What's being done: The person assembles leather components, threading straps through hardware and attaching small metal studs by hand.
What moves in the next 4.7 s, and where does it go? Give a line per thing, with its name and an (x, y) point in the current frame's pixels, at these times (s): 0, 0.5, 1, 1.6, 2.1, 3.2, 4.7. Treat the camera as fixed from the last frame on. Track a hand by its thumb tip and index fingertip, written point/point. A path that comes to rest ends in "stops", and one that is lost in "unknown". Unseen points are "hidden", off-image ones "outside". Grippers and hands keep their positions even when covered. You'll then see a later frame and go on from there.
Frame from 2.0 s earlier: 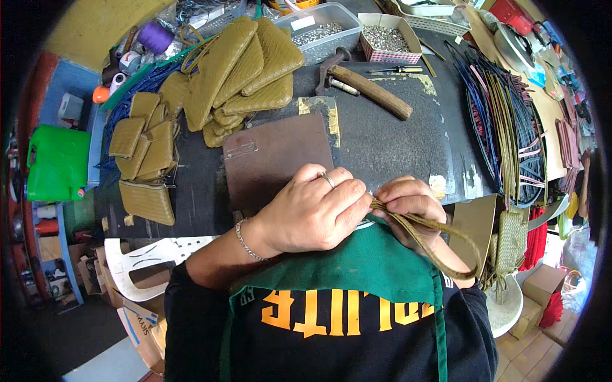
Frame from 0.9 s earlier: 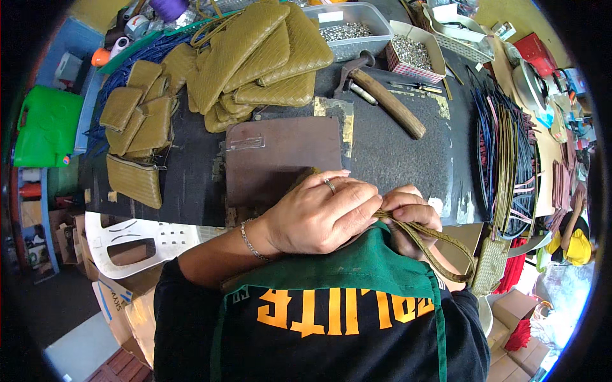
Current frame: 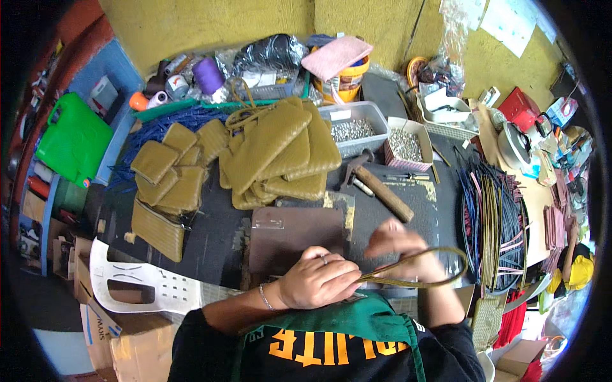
olive woven leather pouch: hidden hidden hidden hidden hidden (306, 246) (286, 260)
olive leather strap loop: (418, 268) (399, 245) (405, 250) (405, 265) (410, 285) (401, 306) (407, 249)
small metal stud: hidden hidden hidden (347, 135) (355, 252) (350, 273) hidden
left hand: (353, 284)/(356, 275) (331, 267)/(328, 257) (338, 269)/(337, 258) (336, 279)/(337, 266) (342, 276)/(349, 266) (338, 286)/(345, 275) (353, 283)/(354, 238)
right hand: (376, 258)/(378, 242) (353, 148)/(352, 143) (352, 141)/(354, 137) (351, 135)/(352, 134) (359, 255)/(357, 250) (359, 286)/(355, 276) (348, 265)/(347, 256)

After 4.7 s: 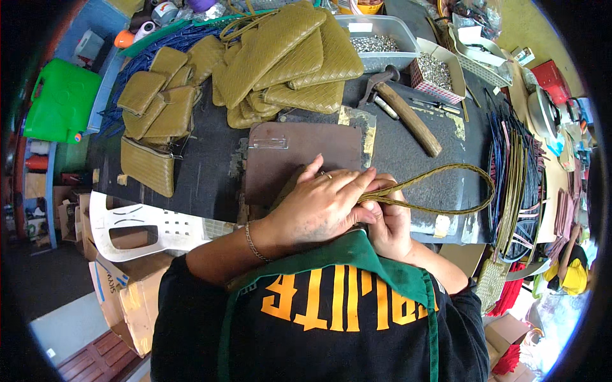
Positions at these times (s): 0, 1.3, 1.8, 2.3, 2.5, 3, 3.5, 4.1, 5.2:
olive woven leather pouch: (288, 189) (299, 33) (309, 47) stops
olive leather strap loop: (432, 189) outside outside outside outside outside outside outside hidden
olive woven zippered pouch: (141, 92) (141, 92) (139, 91) outside (420, 111) (444, 146) (438, 195) (445, 205) (378, 211)
left hand: (368, 223)/(373, 166) outside (163, 96)/(152, 98) (135, 29)/(160, 22) (279, 93)/(299, 82) (326, 182)/(323, 167) (397, 165)/(433, 105) (394, 171)/(432, 120) (391, 182)/(390, 172)
right hand: (363, 200)/(363, 189) (338, 35)/(365, 13) (374, 98)/(377, 84) (409, 130)/(414, 98) (445, 125)/(460, 92) (487, 139)/(488, 110) (474, 165)/(469, 146) (439, 137)/(451, 139) (403, 173)/(414, 158)

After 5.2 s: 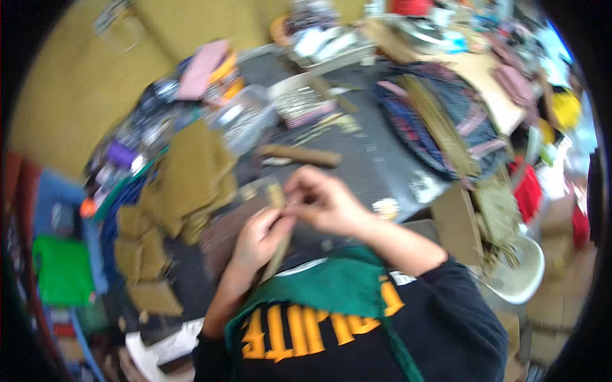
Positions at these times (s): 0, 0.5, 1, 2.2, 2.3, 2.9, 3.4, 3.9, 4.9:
olive woven zippered pouch: (277, 250) (288, 257) (289, 248) (273, 273) (273, 273) (269, 271) (271, 275) (276, 260) (288, 260)
straight olive leather strap: hidden (439, 122) (434, 115) (298, 204) (299, 205) (300, 203) (309, 202) (319, 206) (332, 205)
left hand: (292, 221)/(291, 213) (295, 228)/(304, 234) (310, 241)/(312, 222) (264, 201)/(275, 191) (265, 202)/(275, 191) (272, 206)/(270, 191) (278, 205)/(275, 192) (254, 208)/(260, 205) (251, 209)/(251, 202)
right hand: (291, 209)/(289, 193) (446, 151)/(450, 149) (448, 142)/(454, 141) (389, 216)/(390, 211) (389, 217)/(390, 212) (391, 211)/(392, 206) (391, 209)/(392, 205) (402, 200)/(405, 182) (409, 182)/(413, 171)

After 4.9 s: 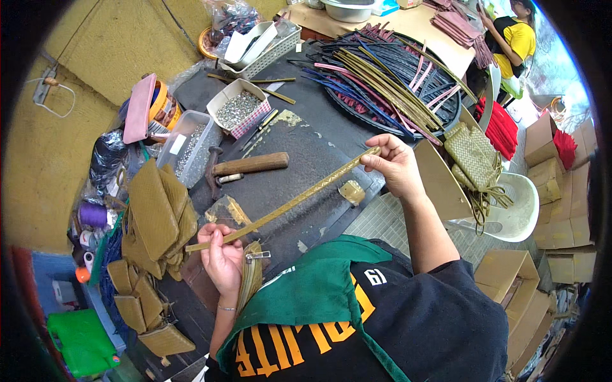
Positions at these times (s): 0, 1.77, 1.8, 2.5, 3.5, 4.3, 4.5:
olive woven zippered pouch: (251, 275) (267, 278) (267, 278) (266, 282) stops
straight olive leather strap: (289, 204) (297, 150) (295, 149) (286, 146) (292, 147) (292, 155) (294, 156)
left hand: (214, 232)/(212, 225) (269, 240)/(264, 225) (268, 240)/(264, 227) (268, 243)/(264, 233) (264, 245)/(260, 229) (262, 241)/(258, 227) (263, 240)/(259, 226)
right hand: (364, 157)/(367, 144) (336, 49)/(336, 36) (332, 46)/(332, 33) (315, 42)/(315, 32) (332, 43)/(325, 36) (337, 48)/(331, 41) (336, 52)/(331, 46)

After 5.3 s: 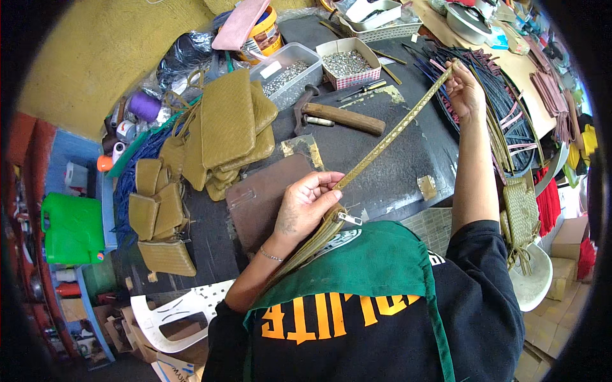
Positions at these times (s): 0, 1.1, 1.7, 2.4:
straight olive leather strap: (396, 131) (393, 128) (394, 119) (393, 115)
left hand: (339, 194)/(343, 175) (326, 187)/(329, 178) (327, 197)/(331, 188) (322, 196)/(326, 189)

